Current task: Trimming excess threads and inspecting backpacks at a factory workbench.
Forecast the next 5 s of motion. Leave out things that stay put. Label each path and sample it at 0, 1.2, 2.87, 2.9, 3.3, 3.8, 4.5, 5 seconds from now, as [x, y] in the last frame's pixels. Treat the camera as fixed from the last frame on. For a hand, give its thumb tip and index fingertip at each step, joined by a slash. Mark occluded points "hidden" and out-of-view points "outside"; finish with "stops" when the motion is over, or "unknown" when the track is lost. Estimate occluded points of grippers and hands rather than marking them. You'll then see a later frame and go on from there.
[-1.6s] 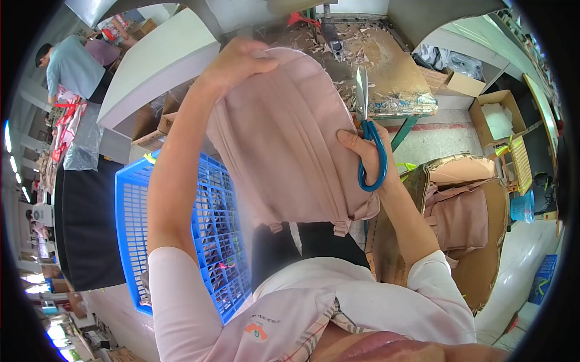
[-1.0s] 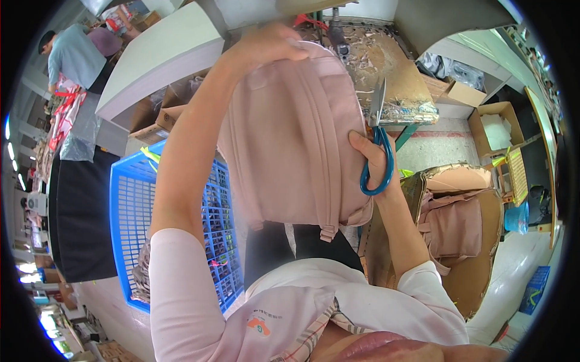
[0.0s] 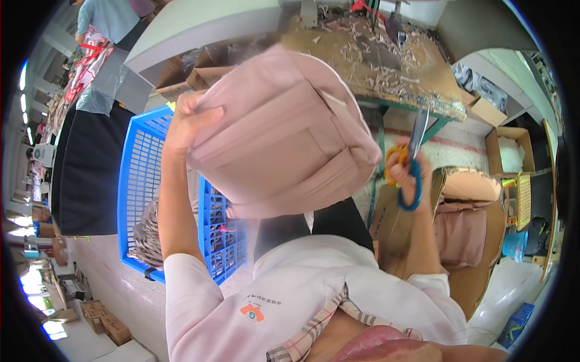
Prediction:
pink backpack panel: [281, 136] [306, 185] [320, 79] [320, 80] [328, 91] [323, 181] [319, 187] [317, 187]
scissors with blue and yellow handles: [410, 165] [393, 154] [413, 100] [412, 100] [420, 116] [418, 188] [396, 156] [402, 160]
left hand: [223, 113]/[227, 103] [283, 164]/[281, 156] [327, 23]/[323, 19] [330, 24]/[325, 21] [346, 33]/[337, 28] [292, 155]/[289, 137] [272, 155]/[275, 148] [272, 155]/[275, 148]
right hand: [391, 167]/[398, 142] [382, 174]/[393, 144] [394, 87]/[390, 82] [396, 88]/[393, 83] [403, 103]/[401, 100] [398, 188]/[400, 173] [396, 188]/[386, 140] [394, 179]/[396, 149]

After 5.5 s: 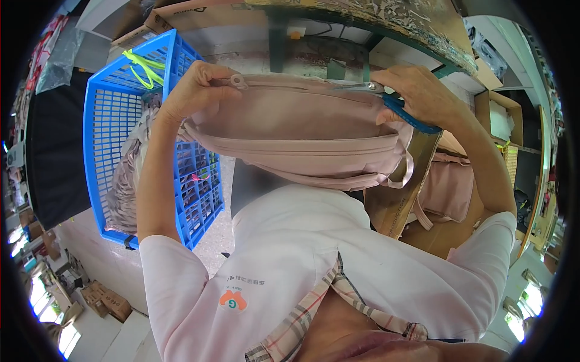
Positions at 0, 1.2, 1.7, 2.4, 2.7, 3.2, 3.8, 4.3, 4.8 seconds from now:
pink backpack panel: [299, 129] [281, 136] [274, 141] [278, 142] [282, 138] [279, 140] [275, 143] [274, 145] [273, 148]
scissors with blue and yellow handles: [388, 98] [358, 98] [348, 100] [347, 98] [348, 99] [338, 101] [319, 99] [306, 101] [290, 102]
left hand: [237, 96]/[242, 87] [205, 124]/[205, 99] [201, 123]/[202, 95] [241, 127]/[240, 119] [202, 116]/[199, 101] unknown
right hand: [384, 122]/[378, 79] [353, 129]/[353, 83] [340, 126]/[346, 89] [339, 123]/[346, 87] [341, 128]/[345, 89] [329, 127]/[331, 85] [313, 125]/[312, 82] [303, 132]/[302, 89] [291, 137]/[285, 91]

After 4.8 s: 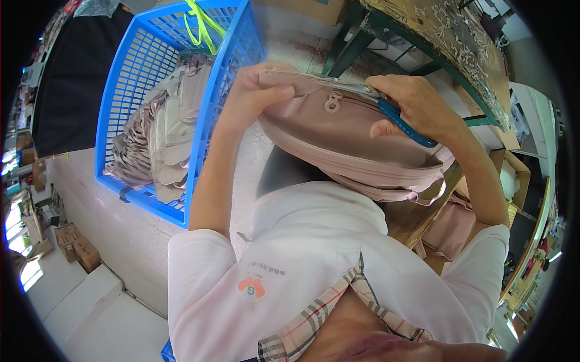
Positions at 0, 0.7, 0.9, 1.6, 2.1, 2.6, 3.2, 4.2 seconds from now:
pink backpack panel: [352, 136] [353, 138] [351, 137] [360, 140] [366, 141] [365, 139] [263, 86] [389, 71]
scissors with blue and yellow handles: [381, 101] [376, 96] [374, 95] [364, 86] [372, 82] [365, 81] [352, 93] [477, 120]
left hand: [294, 93]/[296, 74] [307, 97]/[307, 77] [305, 94]/[305, 77] [327, 94]/[327, 81] [332, 93]/[332, 78] [332, 93]/[334, 79] [300, 119]/[284, 113] outside
right hand: [372, 132]/[377, 90] [366, 125]/[378, 89] [365, 123]/[377, 86] [357, 116]/[367, 72] [362, 107]/[380, 75] [355, 106]/[374, 77] [324, 137]/[321, 70] [464, 130]/[455, 102]

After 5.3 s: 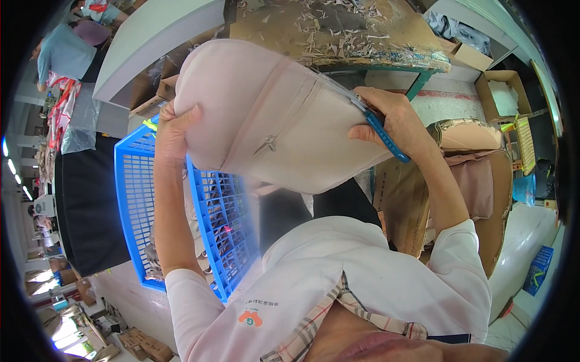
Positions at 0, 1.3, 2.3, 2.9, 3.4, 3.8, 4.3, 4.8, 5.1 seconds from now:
pink backpack panel: [276, 122] [296, 100] [308, 91] [314, 141] [199, 178] [207, 135] [268, 73] [279, 72] [281, 74]
scissors with blue and yellow handles: [370, 115] [410, 74] [407, 44] [349, 104] [457, 67] [343, 142] [416, 89] [420, 79] [423, 75]
left hand: [199, 109]/[198, 97] [246, 11]/[230, 11] [242, 12]/[239, 18] [257, 127]/[244, 66] [140, 218]/[134, 208] [143, 187]/[144, 162] [210, 125]/[204, 101] [229, 108]/[220, 87] [229, 113]/[224, 94]
right hand: [351, 139]/[358, 97] [384, 80]/[384, 73] [384, 55]/[386, 49] [340, 127]/[320, 86] [431, 18]/outside [313, 161]/[318, 127] [388, 89]/[393, 70] [397, 79]/[400, 64] [399, 77]/[400, 61]

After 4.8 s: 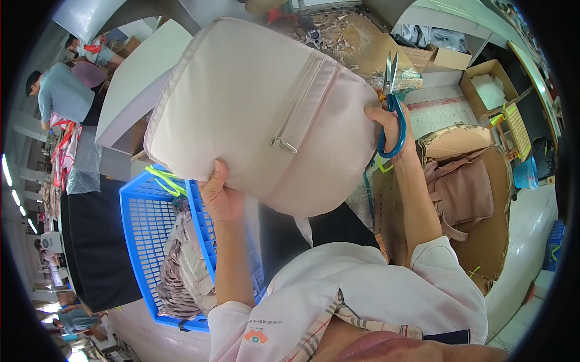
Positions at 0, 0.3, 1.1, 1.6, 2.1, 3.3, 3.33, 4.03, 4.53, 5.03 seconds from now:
pink backpack panel: [263, 118] [265, 120] [265, 121] [270, 121] [291, 171] [516, 167] [523, 172] [452, 200] stops
scissors with blue and yellow handles: [391, 104] [393, 100] [378, 75] [386, 81] [370, 196] hidden hidden hidden [357, 158] [216, 187]
pink backpack panel: hidden hidden hidden hidden hidden hidden hidden [203, 241] [145, 267] [158, 319]
left hand: [218, 163]/[209, 143] [219, 166]/[213, 148] [212, 166]/[213, 148] [221, 172]/[223, 153] [287, 205]/[292, 199] [421, 223]/[433, 204] [422, 229]/[435, 211] [218, 249]/[216, 246] [109, 279]/[110, 270] [148, 304]/[120, 280]
right hand: [368, 109]/[370, 93] [369, 107]/[370, 90] [354, 83]/[356, 70] [364, 89]/[364, 75] [348, 205]/[337, 178] [500, 187]/[514, 178] [500, 184]/[514, 175] [467, 161]/[472, 156] [346, 153]/[340, 147] [214, 218]/[190, 160]

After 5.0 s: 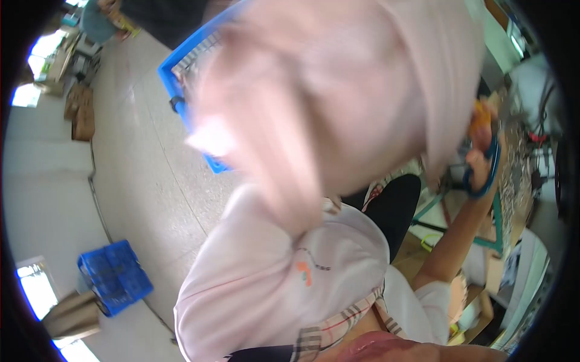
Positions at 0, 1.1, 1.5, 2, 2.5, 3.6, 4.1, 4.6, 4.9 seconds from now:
scissors with blue and yellow handles: [487, 149] [439, 230] [446, 262] [442, 225] [436, 213] [431, 187] [434, 186] [443, 165] [440, 165]
pink backpack panel: [335, 95] [416, 163] [407, 172] [407, 165] [397, 159] [386, 159] [393, 166] [405, 173] [408, 172]
left hand: [427, 96]/[460, 48] [433, 87]/[433, 87] [427, 75]/[430, 74] [420, 76]/[424, 77] [398, 73]/[401, 73] [379, 77]/[382, 73] [382, 80]/[385, 78] [397, 91]/[400, 87] [400, 92]/[404, 89]
right hand: [470, 154]/[482, 105] [427, 227]/[439, 217] [436, 265]/[450, 245] [429, 232]/[449, 209] [424, 217]/[437, 209] [419, 189]/[435, 186] [422, 190]/[436, 185] [424, 176]/[450, 156] [425, 170]/[444, 164]

